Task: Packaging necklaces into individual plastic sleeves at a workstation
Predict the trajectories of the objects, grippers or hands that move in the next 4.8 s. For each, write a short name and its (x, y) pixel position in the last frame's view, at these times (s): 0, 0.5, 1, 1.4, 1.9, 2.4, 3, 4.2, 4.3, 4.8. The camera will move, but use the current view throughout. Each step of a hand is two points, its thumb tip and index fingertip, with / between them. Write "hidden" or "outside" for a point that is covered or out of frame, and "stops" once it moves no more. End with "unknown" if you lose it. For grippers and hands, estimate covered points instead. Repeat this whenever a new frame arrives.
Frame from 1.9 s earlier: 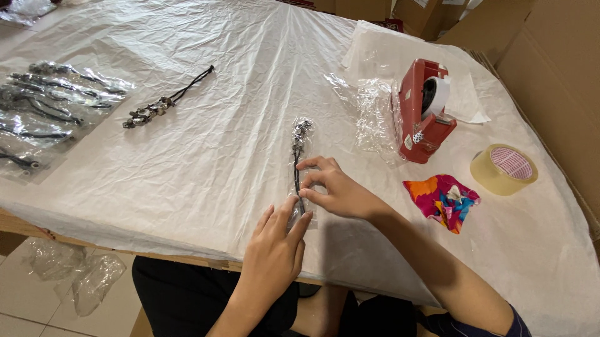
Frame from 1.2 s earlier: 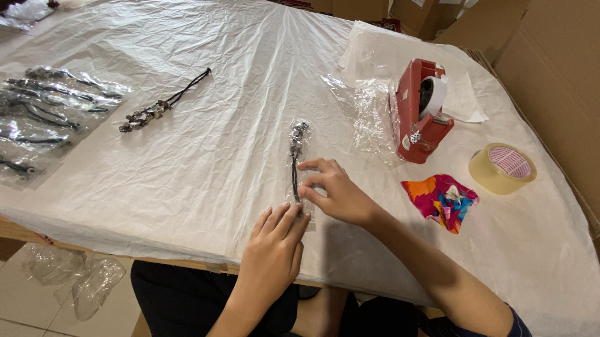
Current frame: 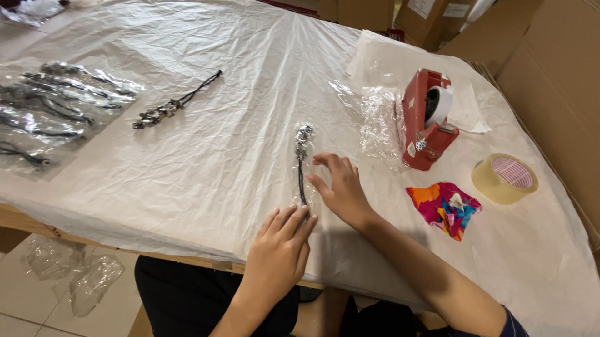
beaded necklace in clear sleeve: (301, 172) (299, 176) (273, 207) (288, 216) (297, 217) (279, 192) (198, 123) (79, 61) (81, 63) (76, 60)
left hand: (307, 240)/(317, 217) (331, 269)/(316, 224) (235, 247)/(230, 241) (275, 298)/(270, 264) (243, 184)/(224, 177) (221, 163)/(212, 158) (143, 89)/(135, 75) (57, 69)/(68, 55) (62, 73)/(72, 64) (119, 82)/(62, 56)
right hand: (309, 177)/(314, 161) (311, 174)/(317, 157) (319, 173)/(314, 151) (295, 203)/(281, 192) (297, 214)/(279, 215) (293, 215)/(291, 175) (299, 199)/(292, 177) (306, 218)/(301, 212) (307, 219)/(301, 213) (298, 214)/(292, 211)

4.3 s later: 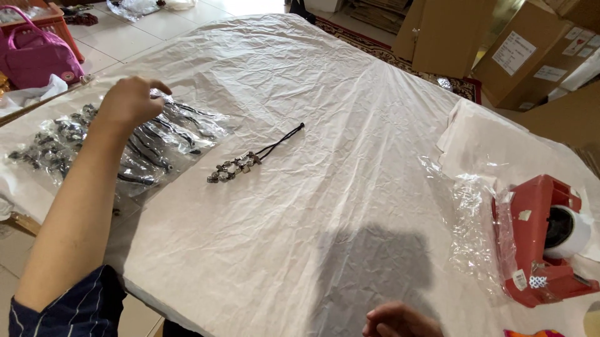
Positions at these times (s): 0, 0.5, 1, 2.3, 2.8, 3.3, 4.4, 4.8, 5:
beaded necklace in clear sleeve: (184, 110) (182, 111) (191, 111) (191, 130) stops
clear plastic sleeve: hidden hidden hidden hidden hidden hidden (381, 225) (385, 231) (399, 265)
left hand: (160, 104)/(170, 95) (211, 125)/(163, 87) (215, 126)/(217, 114) unknown
right hand: (379, 331)/(371, 319) (374, 332)/(366, 323) outside/(365, 328) outside (460, 276)/(459, 267) (543, 259)/(548, 254) (444, 262)/(441, 260) (478, 275)/(474, 258) (437, 320)/(430, 280)

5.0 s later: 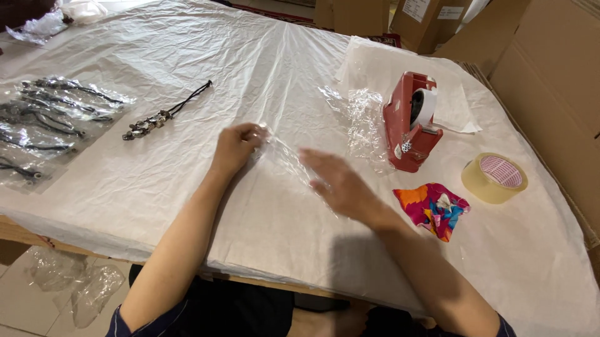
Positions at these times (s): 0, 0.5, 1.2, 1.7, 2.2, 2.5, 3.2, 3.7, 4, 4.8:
beaded necklace with black cord: (162, 117) (162, 117) (162, 117) (162, 117) (162, 117) (162, 117) (172, 117) (207, 133) (211, 134) (241, 129)
clear plastic sleeve: (292, 164) (285, 165) (284, 146) (284, 188) (291, 178) (293, 180) (293, 175) stops
left hand: (262, 139)/(264, 131) (268, 139)/(269, 135) (253, 126)/(250, 122) (285, 157)/(290, 147) (296, 182)/(294, 146) (297, 191)/(294, 149) (196, 129)/(191, 115) (197, 116)/(191, 106) (223, 134)/(190, 118) (241, 138)/(243, 118)
right hand: (310, 181)/(301, 156) (290, 213)/(281, 180) (315, 173)/(320, 153) (308, 179)/(304, 160) (303, 187)/(293, 169) (307, 190)/(299, 174) (303, 183)/(298, 167) (304, 182)/(298, 168) (303, 182)/(299, 168) (308, 174)/(304, 156)

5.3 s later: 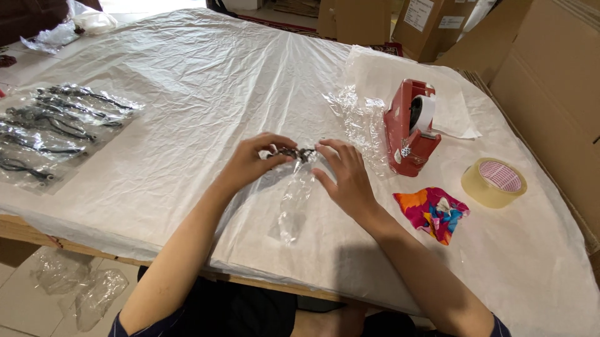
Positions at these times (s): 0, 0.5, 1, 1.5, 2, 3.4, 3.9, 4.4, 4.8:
beaded necklace with black cord: (300, 154) (306, 156) (318, 157) (316, 152) (286, 151) (321, 170) (341, 162) (304, 187) (321, 170)
clear plastic sleeve: (296, 195) (290, 196) (293, 198) (293, 198) (293, 198) (293, 198) (302, 173) (272, 156) (282, 147)
left hand: (294, 161)/(295, 145) (298, 162)/(299, 150) (298, 164)/(304, 148) (285, 150)/(286, 138) (260, 120)/(256, 116) (301, 159)/(303, 149) (301, 186)/(302, 164) (276, 159)/(276, 150) (292, 185)/(295, 170)
right hand: (312, 171)/(315, 149) (328, 157)/(327, 153) (344, 150)/(346, 143) (347, 152)/(350, 149) (314, 176)/(320, 176) (310, 172)/(307, 163) (336, 161)/(332, 158) (300, 190)/(293, 187) (319, 172)/(312, 171)

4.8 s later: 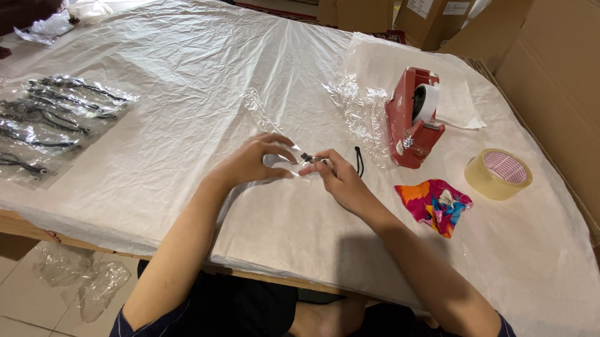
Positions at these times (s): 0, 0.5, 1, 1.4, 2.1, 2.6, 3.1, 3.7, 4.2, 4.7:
beaded necklace with black cord: (320, 161) (334, 150) (334, 150) (323, 159) (320, 165) (319, 173) (330, 169) (340, 170) (417, 140) (429, 138)
clear plastic sleeve: (278, 137) (275, 134) (274, 135) (273, 135) (271, 136) (267, 139) (247, 139) (256, 145) (338, 101) (429, 79)
left hand: (291, 177)/(294, 161) (298, 168)/(299, 164) (293, 164)/(297, 165) (296, 168)/(298, 170) (298, 170)/(299, 168) (298, 169)/(300, 167) (291, 167)/(294, 160) (300, 165)/(302, 163) (260, 126)/(253, 99) (344, 147)/(351, 134)
right hand: (318, 162)/(311, 161) (333, 149)/(327, 148) (331, 152)/(326, 148) (319, 163)/(316, 158) (318, 168)/(315, 162) (313, 178)/(314, 168) (323, 170)/(328, 162) (319, 172)/(324, 147) (408, 115)/(408, 122) (420, 120)/(425, 132)

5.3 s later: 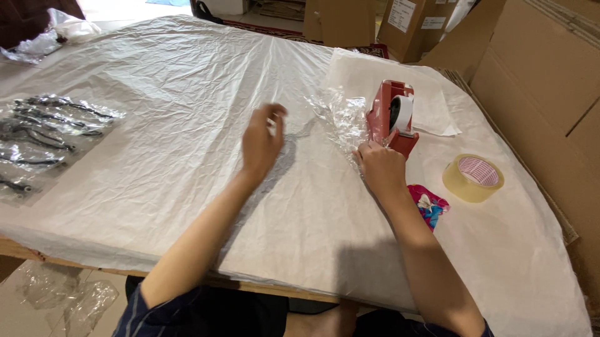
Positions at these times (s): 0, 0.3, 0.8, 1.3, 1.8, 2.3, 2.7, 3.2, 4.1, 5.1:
beaded necklace with black cord: (372, 165) (354, 176) (322, 196) (320, 198) (361, 187) (366, 188) (337, 170) (336, 171) (347, 165) (359, 159)
clear plastic sleeve: (317, 134) (254, 130) (254, 163) (251, 154) (251, 159) (276, 145) (284, 137) (305, 138) (297, 142) (352, 126)
left hand: (278, 117)/(282, 111) (182, 94)/(183, 88) (194, 108)/(196, 104) (175, 113)/(175, 109) (220, 122)/(187, 111) (268, 151)/(254, 117) (288, 161)/(286, 157) (292, 169)/(291, 161) (284, 147)/(288, 141) (331, 133)/(323, 123)
right hand: (356, 152)/(364, 155) (347, 148)/(359, 133) (303, 205)/(291, 186) (299, 208)/(293, 194) (308, 195)/(311, 199) (303, 183)/(307, 184) (316, 169)/(314, 159) (311, 167)/(310, 161) (329, 153)/(331, 148) (349, 155)/(347, 142)

